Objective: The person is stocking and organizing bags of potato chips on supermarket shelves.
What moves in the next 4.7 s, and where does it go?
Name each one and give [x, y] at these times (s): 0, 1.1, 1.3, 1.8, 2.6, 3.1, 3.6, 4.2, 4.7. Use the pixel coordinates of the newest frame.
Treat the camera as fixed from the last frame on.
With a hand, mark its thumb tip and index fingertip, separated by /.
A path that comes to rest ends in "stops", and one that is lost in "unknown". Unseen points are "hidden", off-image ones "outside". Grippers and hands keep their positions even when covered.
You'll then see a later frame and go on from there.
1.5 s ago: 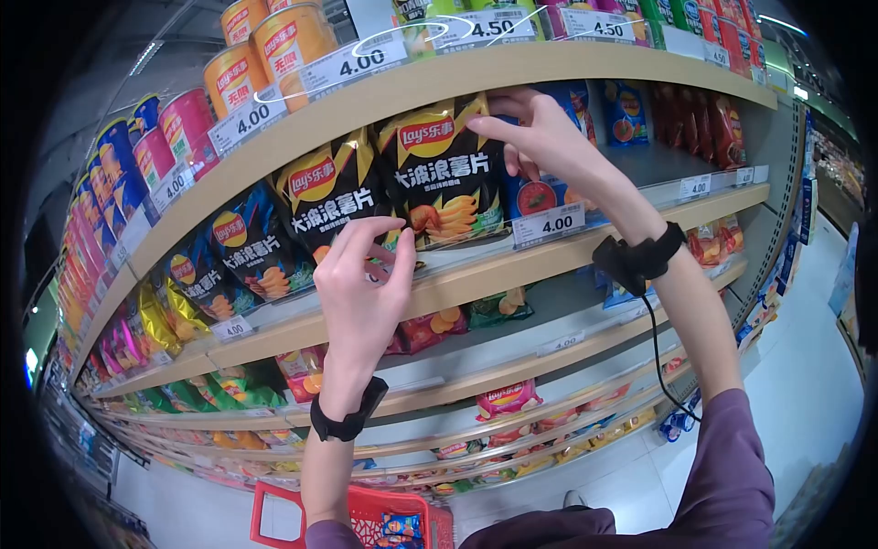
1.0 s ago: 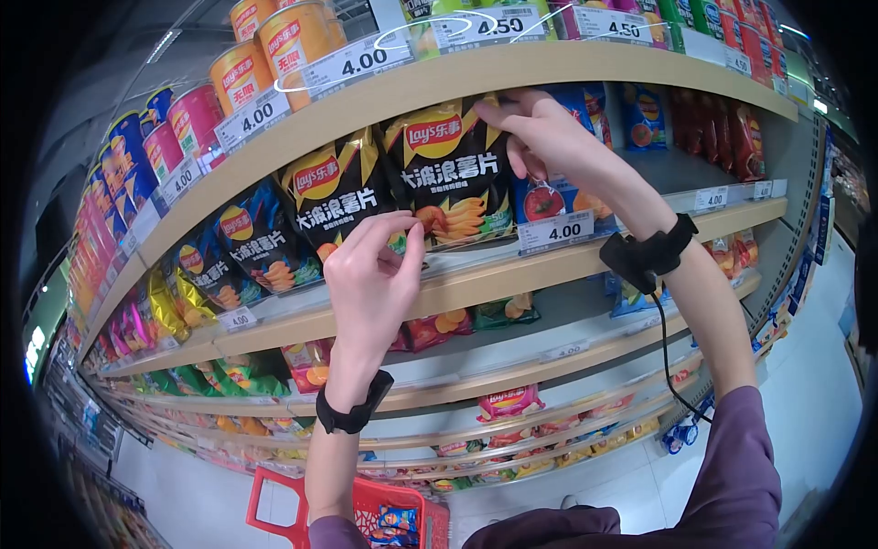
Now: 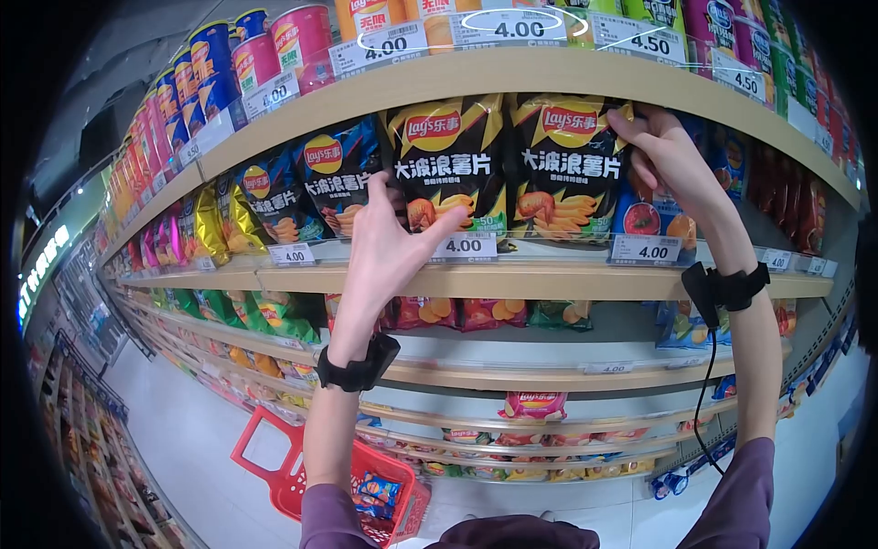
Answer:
black and yellow Lay's chip bag: [568, 167] [567, 167] [568, 168] [568, 168] [567, 166] [569, 166] [568, 169] [559, 148] [559, 148]
left hand: [456, 211]/[399, 176] [445, 206]/[402, 169] [446, 205]/[399, 171] [511, 204]/[494, 174] [573, 193]/[505, 172] [569, 192]/[517, 182] [564, 203]/[505, 166] [379, 222]/[369, 225] [309, 210]/[294, 205]
right hand: [613, 119]/[610, 113] [610, 121]/[602, 110] [609, 123]/[605, 110] [629, 116]/[616, 107] [601, 190]/[603, 124] [598, 165]/[607, 126] [599, 159]/[612, 119] [647, 214]/[649, 197] [510, 226]/[506, 201]

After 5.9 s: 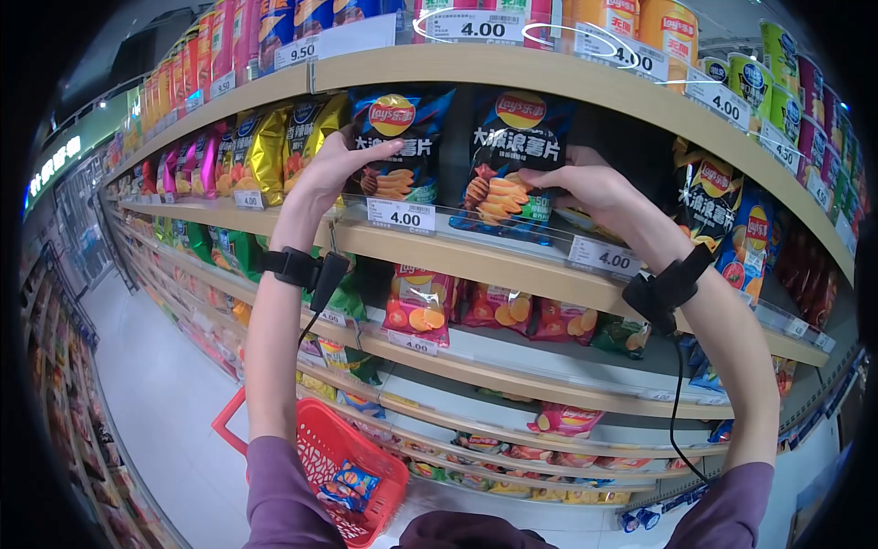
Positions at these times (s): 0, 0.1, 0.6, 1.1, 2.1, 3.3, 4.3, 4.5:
black and blue Lay's chip bag: [514, 158] [512, 155] [478, 148] [463, 165] hidden hidden hidden hidden
left hand: [401, 147]/[384, 133] [400, 146]/[386, 133] [405, 147]/[400, 134] [414, 180]/[416, 148] [411, 162]/[404, 137] [579, 192]/[559, 177] [608, 198]/[566, 183] [616, 213]/[577, 200]
right hand: [522, 178]/[533, 163] [518, 174]/[530, 160] [468, 155]/[478, 144] [457, 169]/[455, 158] [420, 189]/[434, 164] [643, 194]/[628, 197] [659, 302]/[672, 292] [660, 301]/[670, 294]

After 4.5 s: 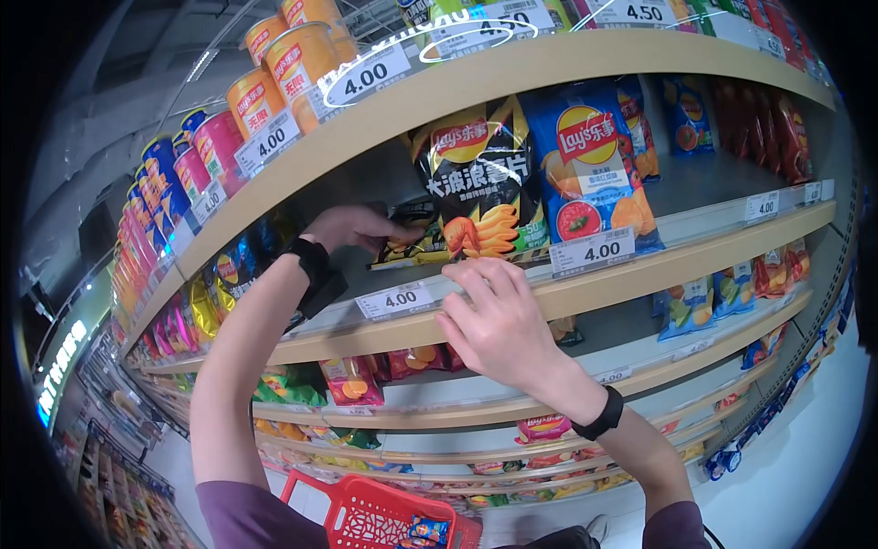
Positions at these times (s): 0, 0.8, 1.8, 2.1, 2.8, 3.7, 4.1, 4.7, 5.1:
black and yellow Lay's chip bag: [476, 180] [476, 180] [476, 180] [476, 180] [461, 198] [436, 191] [432, 183] hidden hidden
black and yellow Lay's chip bag: [412, 236] [349, 228] [344, 238] [352, 234] [348, 238] [347, 238] [364, 228] stops
left hand: [425, 233]/[405, 236] [345, 280]/[352, 252] [333, 248]/[330, 214] [340, 241]/[343, 214] [332, 242]/[334, 209] [328, 237]/[337, 214] [354, 253]/[360, 216] [351, 231]/[366, 201] [346, 204]/[355, 175]
right hand: [452, 317]/[458, 305] [358, 290]/[390, 213] [424, 173]/[433, 158] [501, 132]/[508, 107] [464, 148]/[494, 156] [422, 195]/[431, 177] [415, 207]/[409, 186] [368, 248]/[409, 158] [369, 198]/[389, 143]

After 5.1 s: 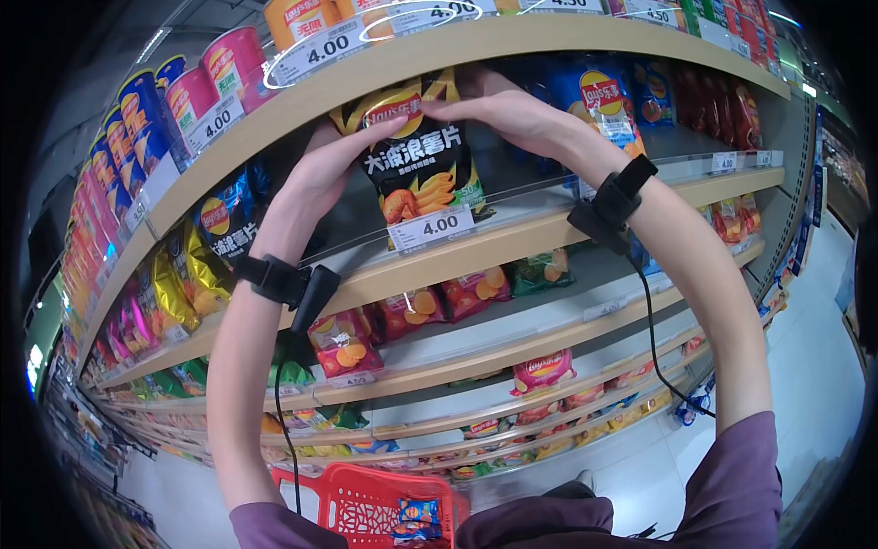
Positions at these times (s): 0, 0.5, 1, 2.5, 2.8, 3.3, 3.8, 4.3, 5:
left hand: [401, 122]/[388, 106] [423, 208]/[402, 168] [420, 189]/[391, 160] [497, 528]/[482, 523] [551, 523]/[539, 519] outside outside [411, 529]/[414, 534] [411, 540]/[420, 545]
right hand: [429, 117]/[429, 78] [457, 208]/[446, 134] [447, 185]/[454, 115] [587, 501]/[582, 499] [609, 504]/[604, 500] [557, 519]/[554, 516] [439, 532]/[440, 528] [415, 515]/[420, 518] [420, 531]/[427, 531]

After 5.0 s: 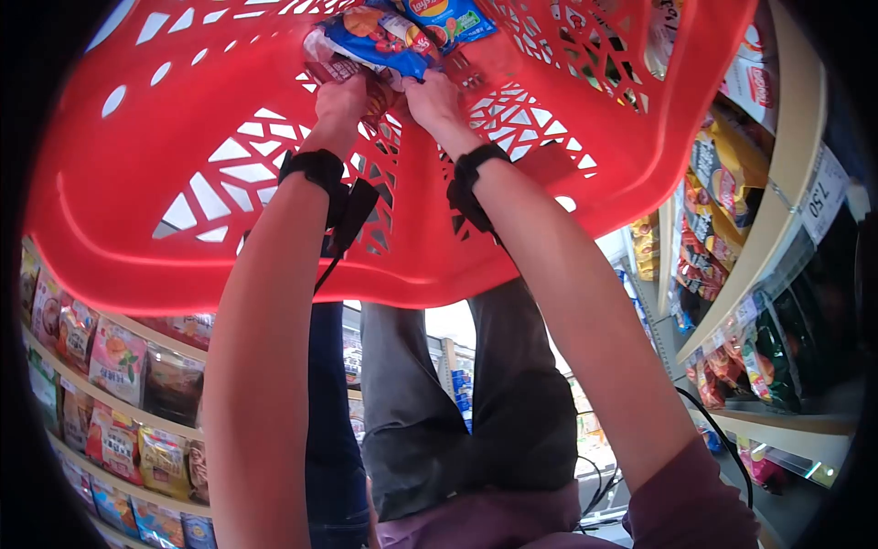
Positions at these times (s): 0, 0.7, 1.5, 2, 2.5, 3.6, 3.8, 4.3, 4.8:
blue Lay's tomato chip bag: [381, 44] [489, 162] [621, 368] [643, 450] [647, 482] [663, 484] [661, 479] [654, 489] [648, 482]
left hand: [359, 70]/[360, 85] [374, 137]/[396, 128] [465, 528]/[496, 429] [620, 544]/[630, 520] outside [645, 534]/[663, 518] [646, 521]/[657, 514] [638, 493]/[676, 483] [631, 512]/[653, 499]
right hand: [406, 78]/[416, 84] [548, 289]/[524, 259] [743, 417]/[735, 411] [716, 474]/[703, 472] [682, 497]/[675, 492] [660, 496]/[657, 495] [660, 495]/[656, 493] [645, 504]/[653, 509] [666, 523]/[675, 524]

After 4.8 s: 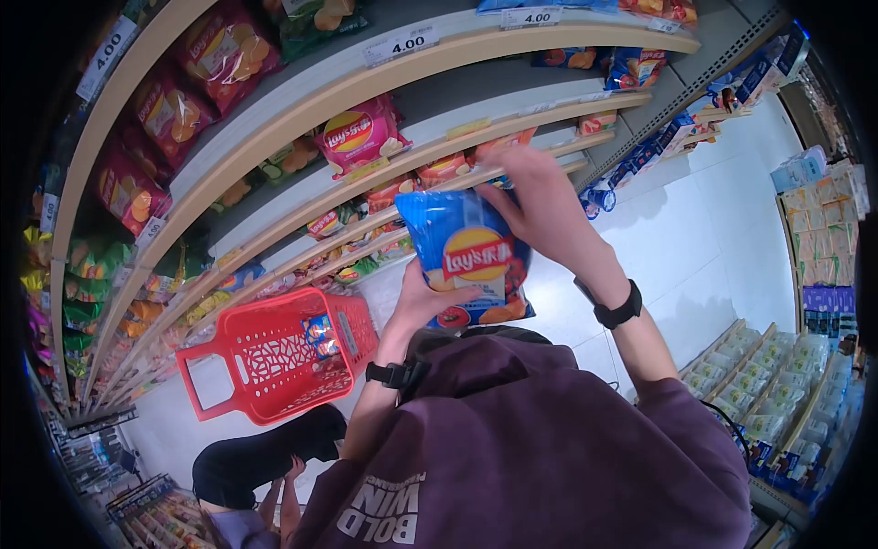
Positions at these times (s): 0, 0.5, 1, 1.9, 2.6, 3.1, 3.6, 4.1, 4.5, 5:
blue Lay's tomato chip bag: [469, 261] [467, 240] [460, 222] [442, 179] [461, 189] [509, 197] [446, 191] [343, 230] [408, 188] [427, 215]
left hand: [478, 294]/[465, 252] [461, 263]/[444, 231] [460, 276]/[430, 211] [448, 229]/[406, 183] [460, 248]/[427, 203] [516, 288]/[462, 199] [451, 236]/[421, 198] [366, 252]/[374, 219] [395, 228]/[389, 199] [443, 262]/[401, 219]
right hand: [490, 192]/[490, 163] [493, 212]/[492, 196] [487, 272]/[491, 196] [459, 268]/[497, 175] [493, 223]/[496, 170] [534, 175]/[470, 178] [487, 198]/[492, 158] [435, 335]/[404, 221] [477, 260]/[485, 168] [472, 267]/[497, 200]

